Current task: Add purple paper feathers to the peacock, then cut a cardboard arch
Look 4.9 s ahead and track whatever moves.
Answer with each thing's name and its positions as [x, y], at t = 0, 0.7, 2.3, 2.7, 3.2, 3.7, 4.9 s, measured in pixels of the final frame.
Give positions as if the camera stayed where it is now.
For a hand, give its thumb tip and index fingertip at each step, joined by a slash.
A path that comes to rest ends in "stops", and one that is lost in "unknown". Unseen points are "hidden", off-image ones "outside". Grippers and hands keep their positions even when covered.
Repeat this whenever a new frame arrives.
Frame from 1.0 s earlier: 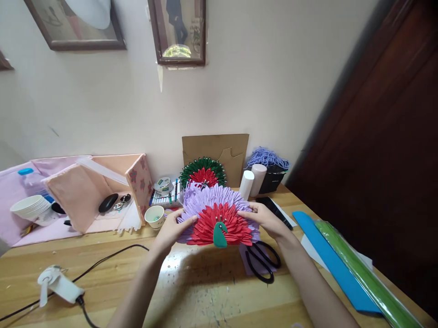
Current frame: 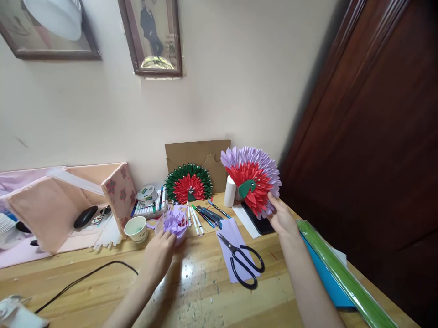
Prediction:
purple and red paper peacock: [251, 180] [216, 187] [190, 193] [225, 155] [200, 175] [191, 190] [191, 193]
green and red paper peacock: [189, 184] [181, 184] hidden [179, 175] [145, 164] [135, 158] [155, 165]
bowl of purple paper scraps: [174, 225] [166, 238] stops
left hand: [171, 240]/[174, 247] [182, 184]/[169, 177] unknown
right hand: [266, 193]/[263, 192] [233, 189]/[234, 186] [203, 191]/[203, 189] [242, 166]/[244, 165] [201, 173]/[202, 171] [201, 186]/[202, 185] [203, 194]/[208, 188]

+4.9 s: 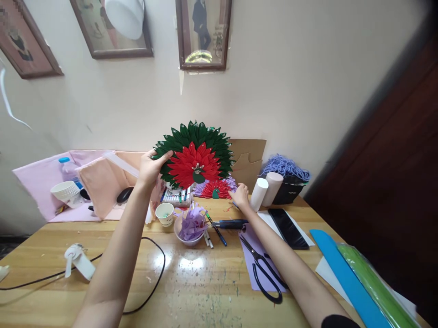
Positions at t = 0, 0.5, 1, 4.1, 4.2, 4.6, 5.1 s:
purple and red paper peacock: [216, 189] [219, 187] [290, 234] [76, 198] stops
green and red paper peacock: [194, 157] [191, 157] [217, 170] [215, 182] stops
left hand: [173, 153]/[171, 149] [166, 155]/[165, 152] [202, 163]/[201, 163] unknown
right hand: [228, 192]/[233, 187] [229, 186]/[233, 186] [310, 244]/[315, 243] [164, 249]/[170, 249] [171, 245]/[174, 247] [204, 219]/[201, 221] [205, 216]/[202, 214]

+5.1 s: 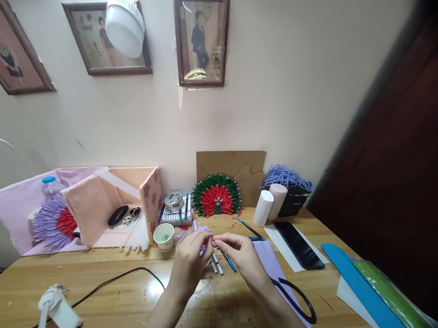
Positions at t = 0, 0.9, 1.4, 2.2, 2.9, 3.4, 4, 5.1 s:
bowl of purple paper scraps: [198, 239] [198, 239] [198, 239] [202, 250] [194, 253] stops
black scissors: [294, 297] [294, 297] [294, 297] [294, 297] [304, 274] [314, 297] stops
purple paper sheet: [275, 272] [275, 272] [275, 272] [275, 272] [279, 282] [262, 321] [248, 313] [248, 321]
blue and black utility knife: [243, 245] [243, 245] [243, 245] [243, 245] [243, 245] [243, 245] [255, 244] [135, 228]
left hand: [210, 240]/[214, 239] [204, 236]/[206, 238] [212, 239]/[215, 243] [201, 252]/[205, 244] [290, 302]/[277, 269] [267, 323]/[262, 318] [249, 322]/[244, 308] outside/[158, 320]
right hand: [214, 242]/[209, 238] [208, 244]/[206, 236] [215, 241]/[214, 241] [236, 238]/[229, 236] [306, 287]/[301, 277] [273, 259]/[266, 249] [252, 238]/[250, 240] [118, 228]/[124, 226]

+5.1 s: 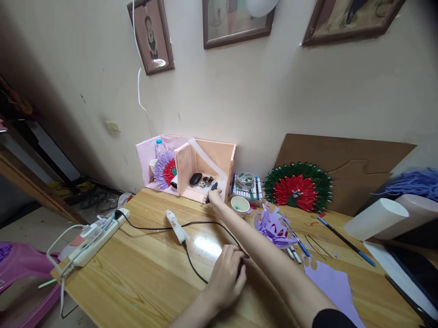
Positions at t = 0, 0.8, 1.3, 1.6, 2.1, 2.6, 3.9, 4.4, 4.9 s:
blue and black pencil: [346, 241] [346, 241] [346, 241] [346, 241] [346, 241] [346, 241] [346, 241] [340, 227] [342, 232]
left hand: [241, 267]/[249, 262] [263, 285]/[273, 280] [320, 292]/[330, 294] [303, 281]/[312, 281] [285, 269]/[296, 273] [281, 271]/[294, 274] [281, 272]/[292, 274] [282, 267]/[292, 271] [281, 265]/[291, 269]
right hand: [203, 185]/[205, 185] [306, 232]/[296, 228] [317, 237]/[312, 227] [327, 241]/[324, 242] [280, 214]/[273, 214] [243, 194]/[242, 192] [285, 222]/[277, 224] [329, 215]/[328, 213] [325, 205]/[320, 204]

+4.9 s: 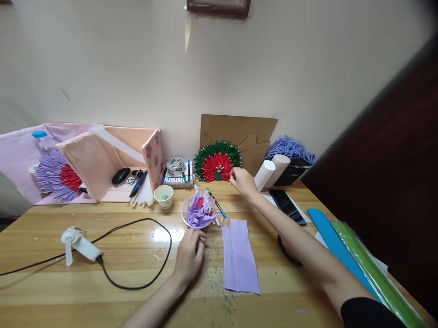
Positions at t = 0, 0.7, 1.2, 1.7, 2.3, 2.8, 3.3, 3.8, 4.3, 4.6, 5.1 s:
bowl of purple paper scraps: [199, 210] [189, 204] [188, 196] [185, 206] stops
bunch of white markers: [215, 212] [215, 212] [207, 199] [197, 188] [188, 171] stops
roll of tape: [175, 165] [175, 165] [175, 165] [175, 165] [175, 165] [175, 165] [172, 166] [168, 153] [107, 189] [107, 196] [110, 192]
left hand: [199, 241]/[206, 240] [193, 221]/[195, 222] [195, 211]/[195, 213] [189, 222]/[191, 223] [188, 219]/[188, 218] [185, 221]/[187, 219] [184, 222]/[185, 214] [183, 220]/[188, 219] [186, 242]/[177, 218] [182, 252]/[176, 228] [172, 252]/[176, 232]
right hand: [232, 178]/[230, 177] [241, 256]/[235, 243] [209, 213]/[211, 202] [193, 200]/[198, 200] [185, 174]/[187, 175] [179, 170]/[182, 168] [178, 169]/[174, 165] [176, 160]/[173, 160] [111, 192]/[108, 196] [111, 206]/[108, 200] [151, 195]/[136, 197]

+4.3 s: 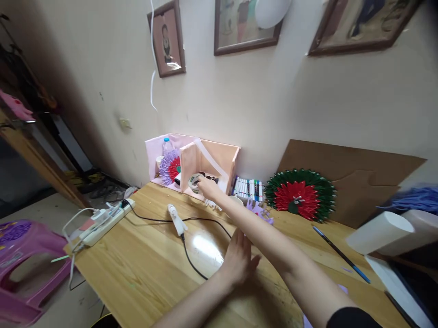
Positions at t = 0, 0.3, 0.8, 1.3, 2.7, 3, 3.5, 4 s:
left hand: [258, 259]/[255, 230] [251, 266]/[250, 239] [245, 260]/[253, 242] [280, 256]/[286, 249] [370, 318]/[380, 316] [369, 317]/[380, 315] [369, 318]/[381, 318] [369, 318]/[384, 322]
right hand: [201, 186]/[196, 188] [195, 195]/[193, 191] [234, 199]/[221, 196] [418, 318]/[408, 309] outside outside outside outside/[429, 272]

